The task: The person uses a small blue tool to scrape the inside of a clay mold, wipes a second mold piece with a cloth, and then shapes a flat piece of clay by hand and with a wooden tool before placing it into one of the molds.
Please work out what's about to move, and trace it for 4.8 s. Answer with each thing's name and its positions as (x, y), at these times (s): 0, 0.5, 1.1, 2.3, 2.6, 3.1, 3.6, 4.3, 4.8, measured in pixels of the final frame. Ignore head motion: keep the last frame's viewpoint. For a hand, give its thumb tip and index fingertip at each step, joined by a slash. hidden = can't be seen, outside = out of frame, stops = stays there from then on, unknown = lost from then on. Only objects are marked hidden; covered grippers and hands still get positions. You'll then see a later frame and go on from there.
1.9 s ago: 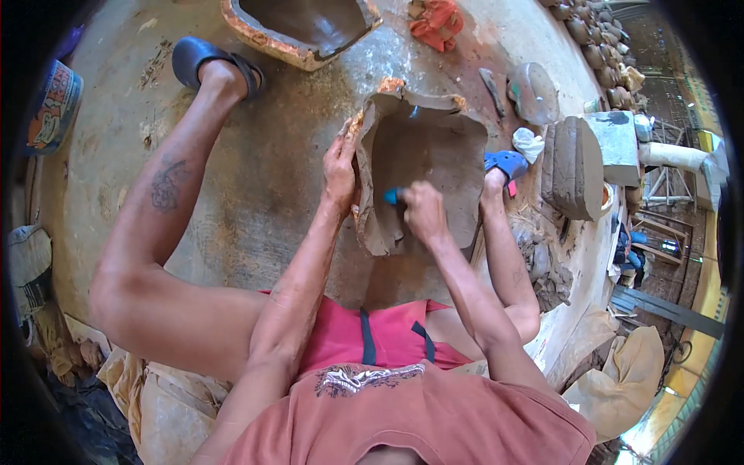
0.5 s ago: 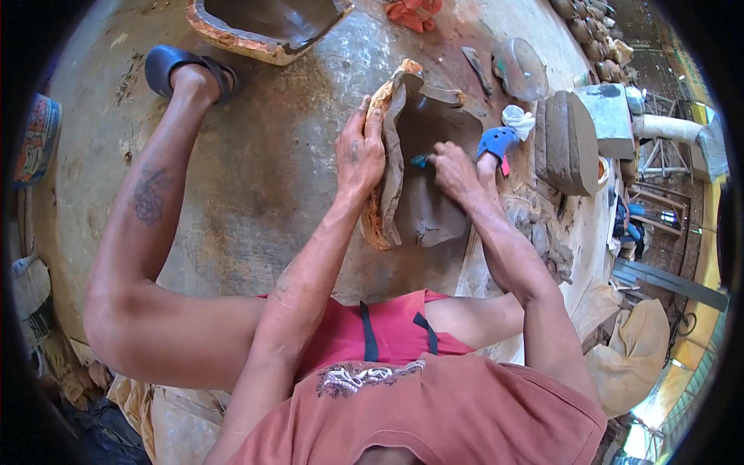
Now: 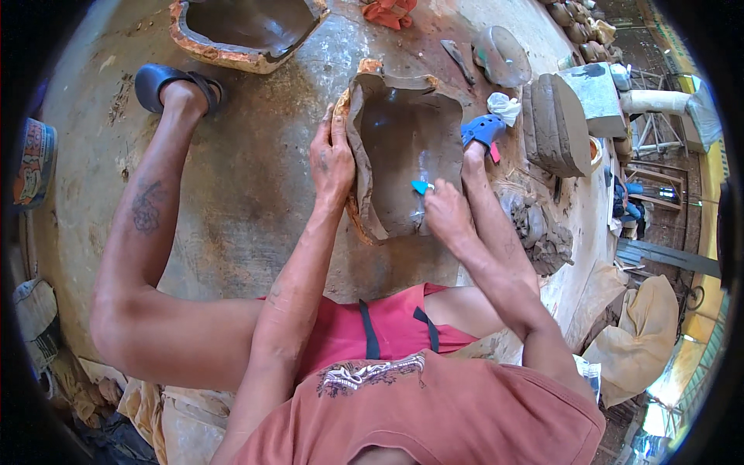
large clay-lined mold half with orange rim: (402, 153) (371, 150) (361, 152) (377, 156) (377, 156) (377, 156) (377, 156) (363, 153) (383, 165)
small blue scraper: (422, 187) (345, 162) (339, 220) (354, 102) (336, 130) (361, 233) (518, 165) (544, 224) (450, 155)
long strip of clay: hidden hidden hidden (309, 141) (313, 149) (324, 151) (556, 153) hidden hidden
left hand: (341, 116)/(336, 107) (294, 133)/(299, 124) (279, 128)/(283, 121) (342, 100)/(333, 81) (343, 94)/(338, 74) (315, 73)/(305, 47) (577, 130)/(590, 77) (290, 129)/(288, 132) (354, 131)/(329, 90)
right hand: (432, 202)/(435, 200) (364, 167)/(360, 163) (358, 222)/(341, 215) (356, 99)/(350, 107) (339, 128)/(339, 136) (368, 234)/(360, 228) (528, 185)/(532, 169) (548, 226)/(540, 224) (456, 158)/(447, 158)

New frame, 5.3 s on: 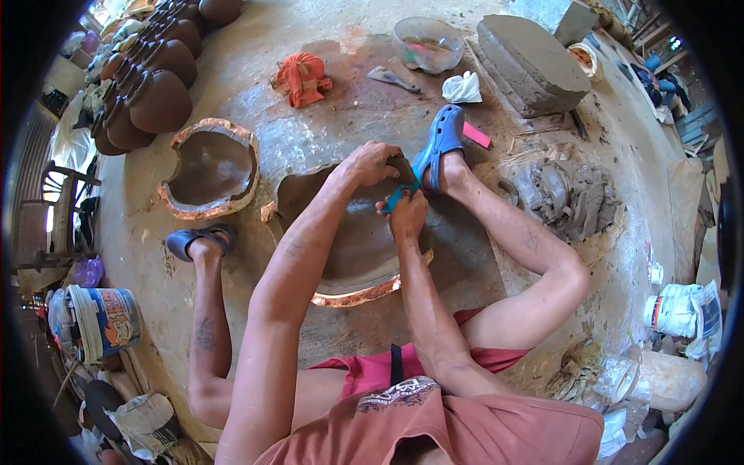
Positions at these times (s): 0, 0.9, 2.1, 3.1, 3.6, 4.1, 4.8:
large clay-lined mold half with orange rim: (348, 236) (348, 236) (347, 227) (323, 235) stops
small blue scraper: (398, 198) (289, 230) (598, 163) (324, 292) (333, 274) hidden hidden
long wavy strip of clay: (399, 169) (275, 137) hidden hidden hidden hidden hidden
small clay scrap: hidden hidden hidden (342, 296) (347, 282) (353, 289) (319, 300)
left hand: (395, 177)/(399, 158) (267, 95)/(272, 78) (330, 284)/(335, 278) (339, 301)/(337, 294) (353, 277)/(354, 276) (355, 285)/(357, 281) (309, 293)/(313, 284)
right hand: (404, 190)/(396, 193) (284, 228)/(285, 236) (599, 180)/(602, 170) (328, 305)/(325, 300) (338, 290)/(335, 287) (364, 289)/(368, 281) (354, 301)/(328, 257)

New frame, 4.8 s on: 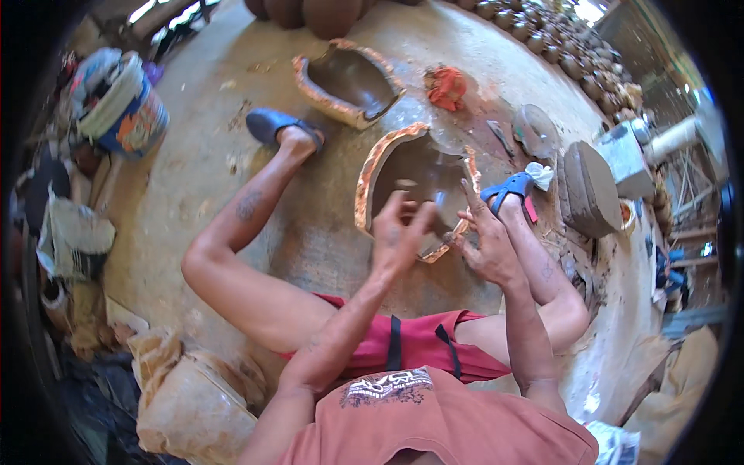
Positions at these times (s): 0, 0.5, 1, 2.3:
small clay scrap: (425, 216) (660, 286) hidden hidden
left hand: (430, 203)/(427, 203) (404, 135)/(399, 122) (403, 69)/(407, 57) (346, 157)/(354, 161)
right hand: (453, 233)/(461, 190) (656, 287)/(670, 284) (588, 270)/(594, 264) (483, 204)/(480, 213)

